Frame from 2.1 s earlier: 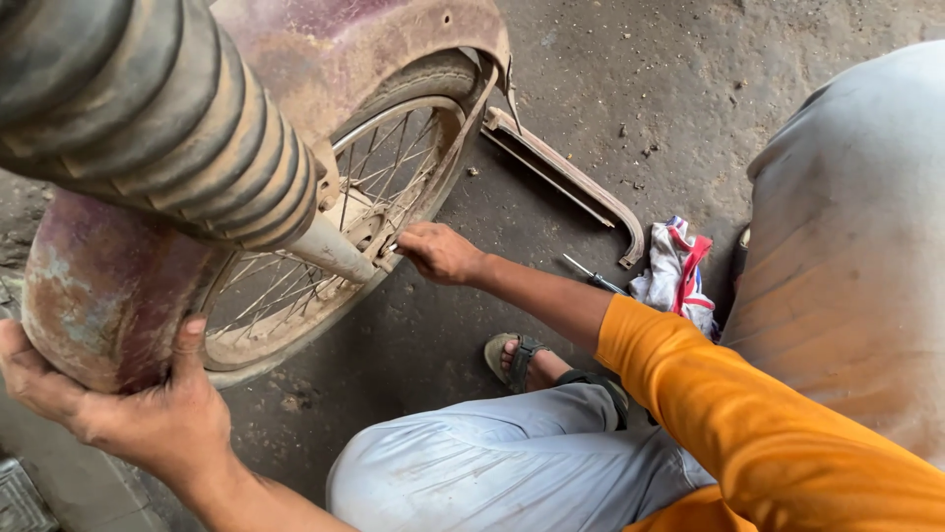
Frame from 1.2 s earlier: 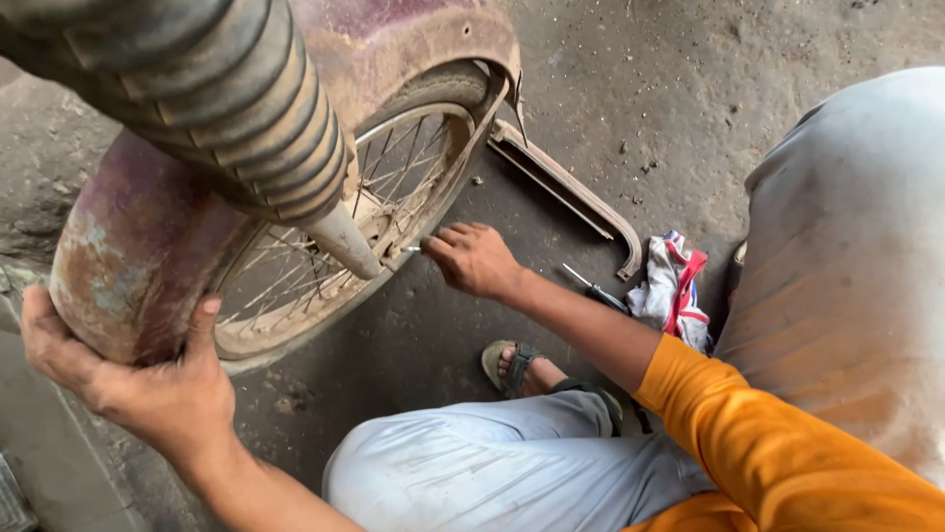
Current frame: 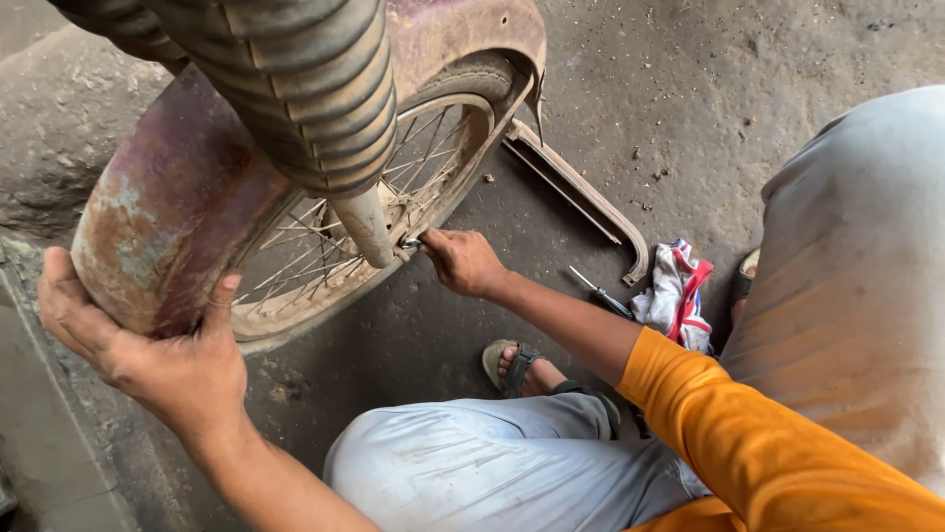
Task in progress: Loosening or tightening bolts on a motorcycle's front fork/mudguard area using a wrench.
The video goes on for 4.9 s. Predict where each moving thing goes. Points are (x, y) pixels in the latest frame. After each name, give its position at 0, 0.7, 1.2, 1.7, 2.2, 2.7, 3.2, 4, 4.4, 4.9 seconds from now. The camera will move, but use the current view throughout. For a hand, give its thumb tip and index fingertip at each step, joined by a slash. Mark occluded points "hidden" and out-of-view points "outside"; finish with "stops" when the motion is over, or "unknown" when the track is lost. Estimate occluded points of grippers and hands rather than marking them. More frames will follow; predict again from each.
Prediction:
small silver wrench: (416, 242) (436, 228) (450, 217) (456, 210) (449, 220) (472, 251) (405, 181) (348, 152) (359, 89) (372, 146)
left hand: (253, 277)/(66, 264) (258, 276)/(74, 260) (232, 285)/(38, 348) (229, 292)/(13, 364) (219, 256)/(40, 265) (225, 250)/(36, 240) (171, 243)/outside (144, 228)/outside (135, 219)/outside (310, 202)/(302, 163)
right hand: (421, 248)/(429, 246) (434, 244)/(453, 248) (422, 224)/(429, 230) (421, 216)/(424, 224) (422, 228)/(421, 230) (477, 252)/(467, 256) (411, 193)/(404, 197) (360, 156)/(368, 146) (379, 114)/(428, 136) (379, 155)/(390, 161)

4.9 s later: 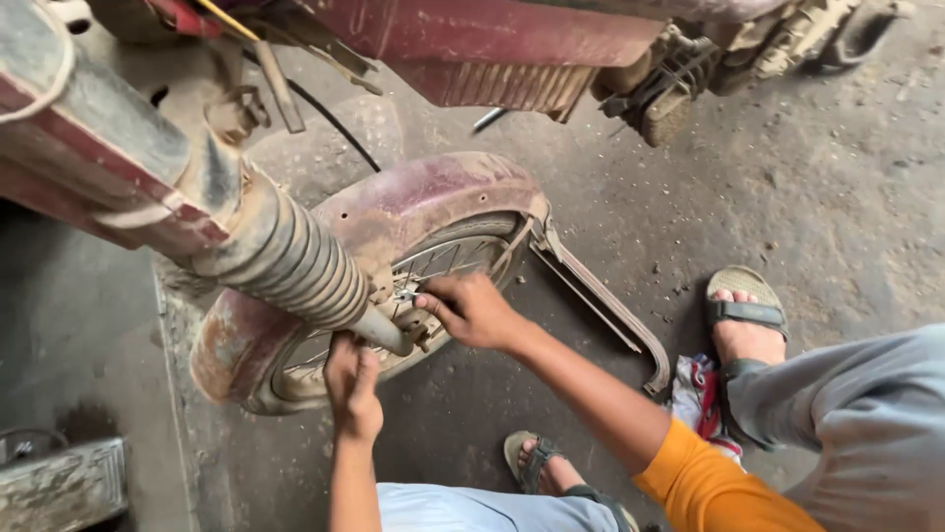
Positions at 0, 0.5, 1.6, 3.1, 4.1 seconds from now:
small silver wrench: (413, 297) (405, 310) (408, 305) (404, 312) (395, 313)
left hand: (361, 350)/(365, 311) (321, 348)/(343, 308) (348, 345)/(343, 306) (342, 352)/(337, 313) (338, 357)/(322, 318)
right hand: (416, 306)/(428, 304) (410, 318)/(413, 315) (439, 303)/(454, 302) (416, 315)/(418, 305) (428, 311)/(452, 314)

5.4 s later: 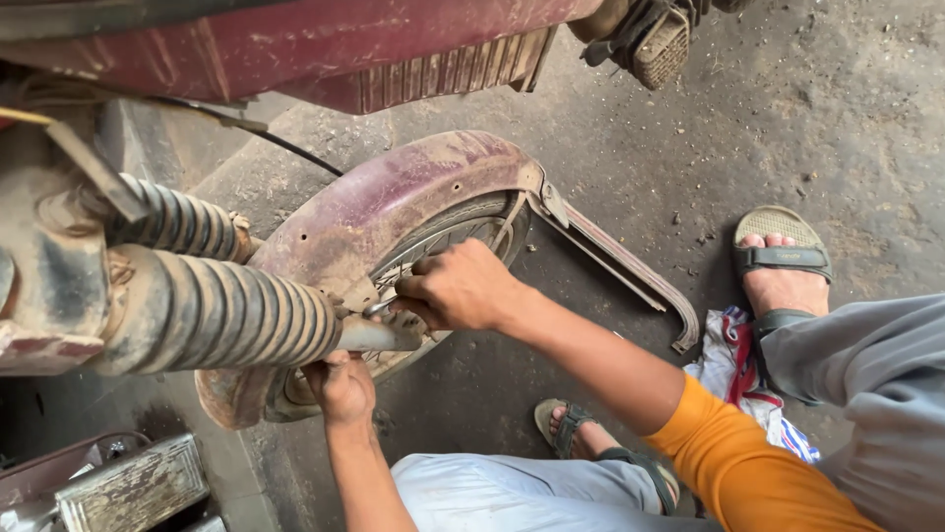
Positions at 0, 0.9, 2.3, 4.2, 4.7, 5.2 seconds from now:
small silver wrench: (384, 303) hidden hidden hidden (684, 346) (455, 274)
wrench with yellow band: hidden hidden hidden hidden (645, 368) (446, 257)
left hand: (340, 350)/(310, 312) (283, 378)/(282, 345) (394, 14)/outside (366, 429)/(303, 455) (308, 462)/(225, 465) (407, 394)/(362, 348)
right hand: (397, 309)/(415, 296) (475, 263)/(491, 258) unknown

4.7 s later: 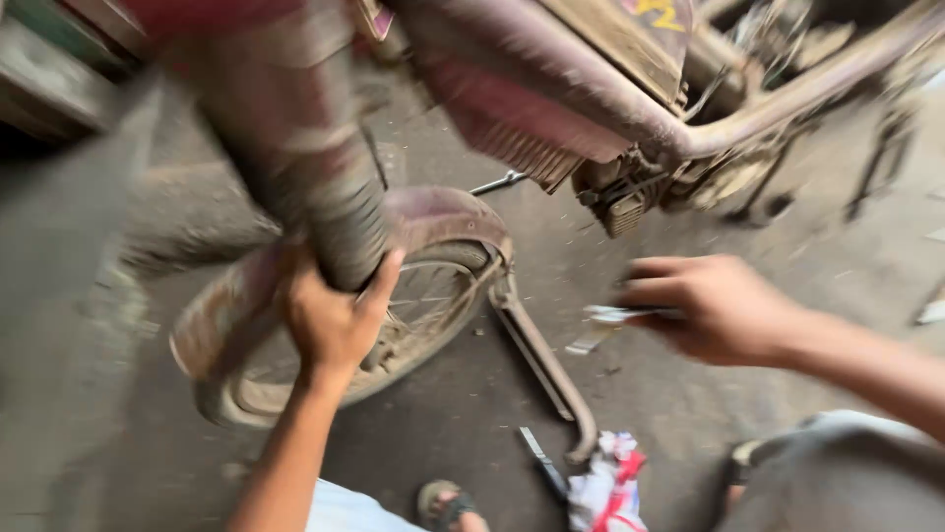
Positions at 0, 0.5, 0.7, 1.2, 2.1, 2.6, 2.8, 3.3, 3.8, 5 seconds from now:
small silver wrench: (628, 313) (475, 257) (465, 267) (457, 274) (497, 269) (488, 276) (480, 297) (434, 296) stops
wrench with yellow band: (594, 337) (467, 251) (456, 267) (437, 277) (438, 272) (434, 278) (454, 276) stops
left hand: (394, 253)/(342, 230) (411, 308)/(388, 268) (414, 316)/(404, 281) (431, 304)/(424, 280) (438, 288)/(430, 276) (442, 293)/(437, 267) (443, 299)/(440, 267) (440, 313)/(439, 271) (442, 314)/(441, 273) (446, 305)/(423, 274)
right hand: (639, 318)/(620, 294) (466, 265)/(469, 260) (455, 274)/(459, 273) (446, 281)/(447, 274) (470, 269)/(469, 262) (471, 275)/(467, 275) (487, 299)/(480, 304) (437, 300)/(432, 303) (443, 298)/(442, 296) (446, 307)/(455, 312)

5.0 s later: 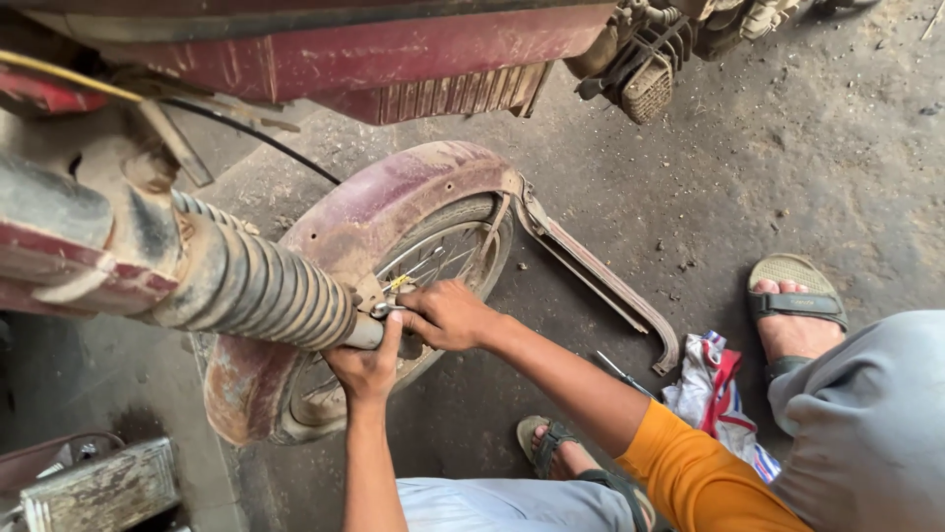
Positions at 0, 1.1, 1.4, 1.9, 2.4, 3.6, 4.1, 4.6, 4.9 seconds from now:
wrench with yellow band: (402, 281) (387, 269) (378, 266) (380, 264) (388, 263) (380, 275) (386, 278) stops
left hand: (396, 316)/(359, 294) (390, 315)/(359, 295) (386, 315)/(366, 293) (389, 319)/(371, 290) (395, 316)/(378, 290) (383, 326)/(367, 299) (386, 330)/(364, 304) (386, 329)/(368, 301) (385, 328)/(374, 303)

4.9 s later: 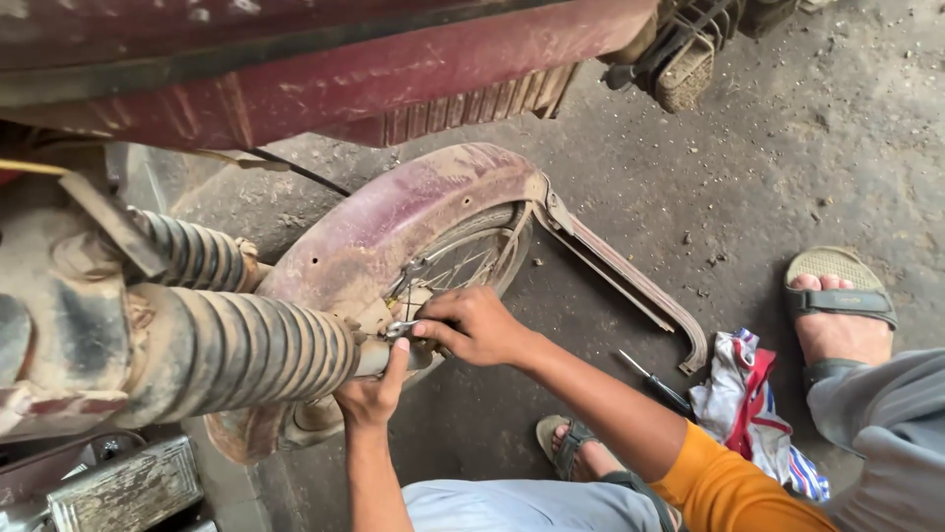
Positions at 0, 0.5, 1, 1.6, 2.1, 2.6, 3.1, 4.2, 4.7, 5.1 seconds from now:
small silver wrench: (403, 328) (402, 318) (416, 314) (400, 327) (398, 335) (426, 300) (455, 264) (432, 279) (410, 336) (398, 339)
wrench with yellow band: (402, 285) (402, 280) (399, 284) (399, 286) (404, 286) (410, 279) (398, 294) (400, 298) (410, 313) (410, 318)
left hand: (400, 343)/(387, 315) (401, 339)/(389, 325) (398, 345)/(382, 322) (392, 353)/(382, 316) (395, 352)/(384, 317) (401, 344)/(390, 329) (397, 348)/(394, 344) (405, 355)/(397, 330) (414, 373)/(401, 311) (417, 369)/(402, 318)
right hand: (416, 331)/(424, 328) (428, 331)/(433, 318) (437, 322)/(451, 312) (416, 330)/(424, 325) (417, 339)/(430, 331) (457, 317)/(466, 308) (417, 278)/(426, 270) (426, 292)/(430, 275) (427, 342)/(426, 340) (411, 344)/(407, 340)

